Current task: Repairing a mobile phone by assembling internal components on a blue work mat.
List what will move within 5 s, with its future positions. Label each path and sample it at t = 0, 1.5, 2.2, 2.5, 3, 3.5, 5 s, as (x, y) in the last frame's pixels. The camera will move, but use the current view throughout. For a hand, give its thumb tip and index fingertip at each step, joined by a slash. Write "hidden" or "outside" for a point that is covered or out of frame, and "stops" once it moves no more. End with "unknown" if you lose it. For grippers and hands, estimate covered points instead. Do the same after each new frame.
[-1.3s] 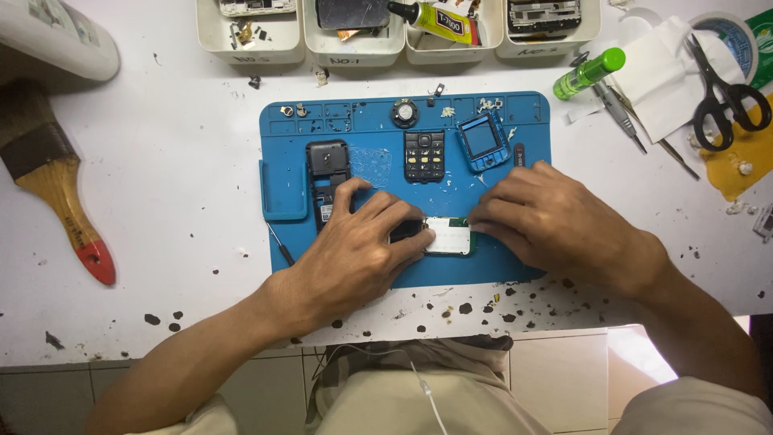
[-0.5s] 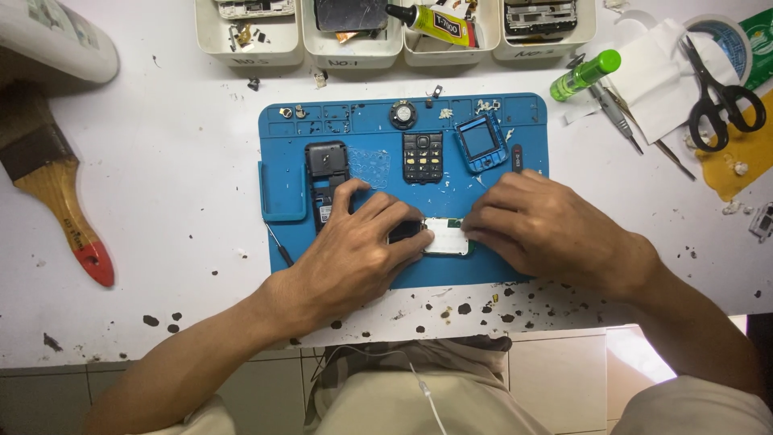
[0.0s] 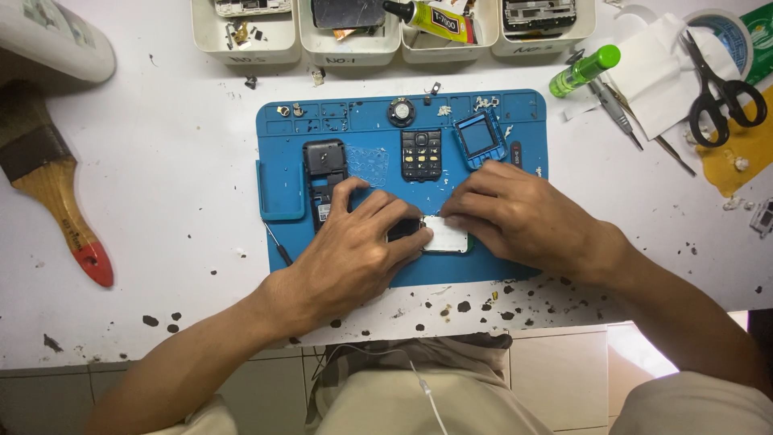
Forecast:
right hand: (447, 223)/(443, 212) (458, 224)/(453, 211) (450, 220)/(444, 209) (468, 225)/(462, 216) (468, 244)/(465, 238) (468, 240)/(465, 235) (471, 258)/(466, 250)

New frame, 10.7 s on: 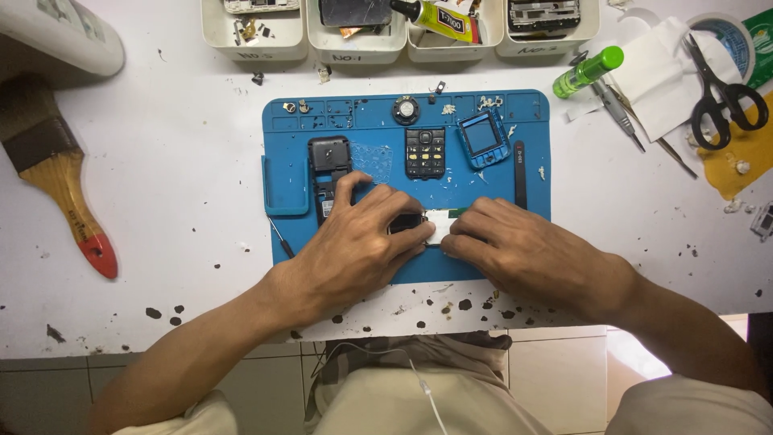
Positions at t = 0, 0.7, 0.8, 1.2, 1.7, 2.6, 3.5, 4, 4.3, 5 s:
right hand: (469, 253)/(447, 247) (466, 248)/(439, 245) (458, 253)/(444, 249) (470, 252)/(466, 245) (475, 255)/(466, 249) (468, 247)/(450, 246) (467, 252)/(447, 244) (466, 250)/(446, 246) (468, 245)/(443, 241) (474, 256)/(456, 249)

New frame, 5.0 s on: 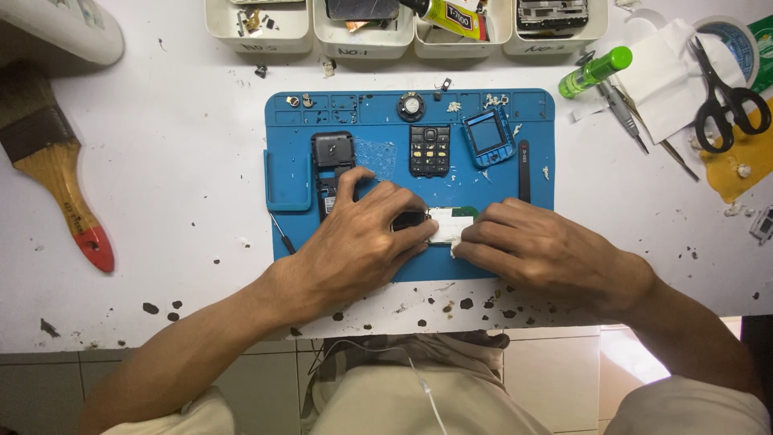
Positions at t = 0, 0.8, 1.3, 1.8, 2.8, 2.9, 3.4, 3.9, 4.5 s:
right hand: (477, 256)/(459, 248) (476, 249)/(454, 244) (472, 249)/(450, 244) (467, 246)/(448, 242) (469, 246)/(447, 245) (468, 244)/(448, 243) (471, 253)/(453, 242) (462, 244)/(448, 243) (474, 248)/(458, 243)

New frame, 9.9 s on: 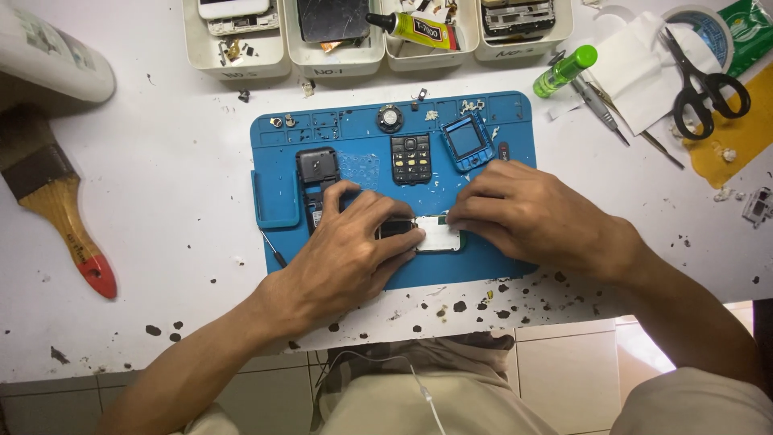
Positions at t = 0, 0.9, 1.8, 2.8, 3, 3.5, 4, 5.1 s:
green phone circuit board with white keypad sheet and screen: (422, 233) (420, 234) (420, 235) (421, 235) (420, 234) (417, 216) stops
left hand: (412, 251)/(424, 237) (413, 249)/(421, 238) (412, 251)/(421, 240) (404, 246)/(399, 221) (402, 262)/(415, 224) (397, 238)/(402, 217) (396, 236)/(403, 219) (401, 232)/(404, 217)
right hand: (460, 227)/(449, 218) (430, 222)/(425, 214) (446, 226)/(435, 215) (486, 185)/(470, 169) (482, 195)/(468, 176) (480, 205)/(470, 170) (484, 199)/(477, 180) (430, 238)/(426, 231)

